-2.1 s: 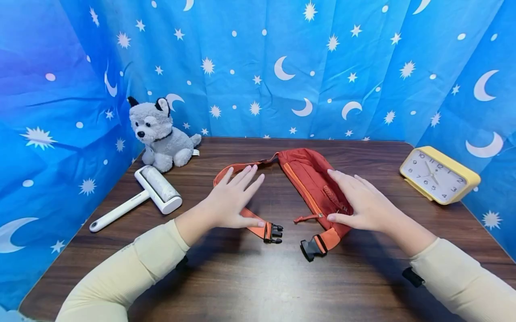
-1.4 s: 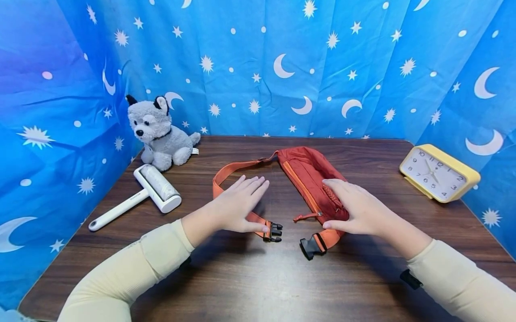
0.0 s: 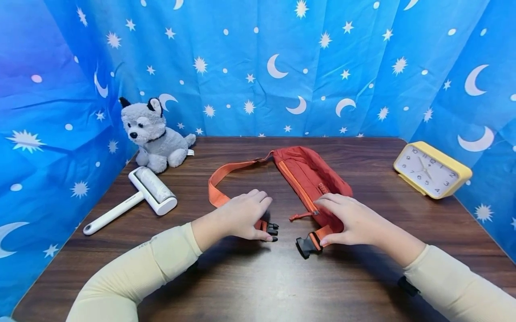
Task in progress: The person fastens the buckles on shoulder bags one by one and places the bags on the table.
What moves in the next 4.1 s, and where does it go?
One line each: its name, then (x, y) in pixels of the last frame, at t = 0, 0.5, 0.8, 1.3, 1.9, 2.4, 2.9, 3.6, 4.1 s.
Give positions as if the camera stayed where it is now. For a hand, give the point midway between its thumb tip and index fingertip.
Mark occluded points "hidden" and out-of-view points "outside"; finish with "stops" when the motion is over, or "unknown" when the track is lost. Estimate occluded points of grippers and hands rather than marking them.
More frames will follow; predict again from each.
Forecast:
left hand: (275, 219) (273, 225) (272, 227) (272, 229) (270, 232) (269, 234) (269, 231) (267, 227) (264, 225)
right hand: (319, 222) (321, 230) (322, 234) (320, 239) (318, 243) (317, 244) (317, 243) (316, 238) (315, 233)

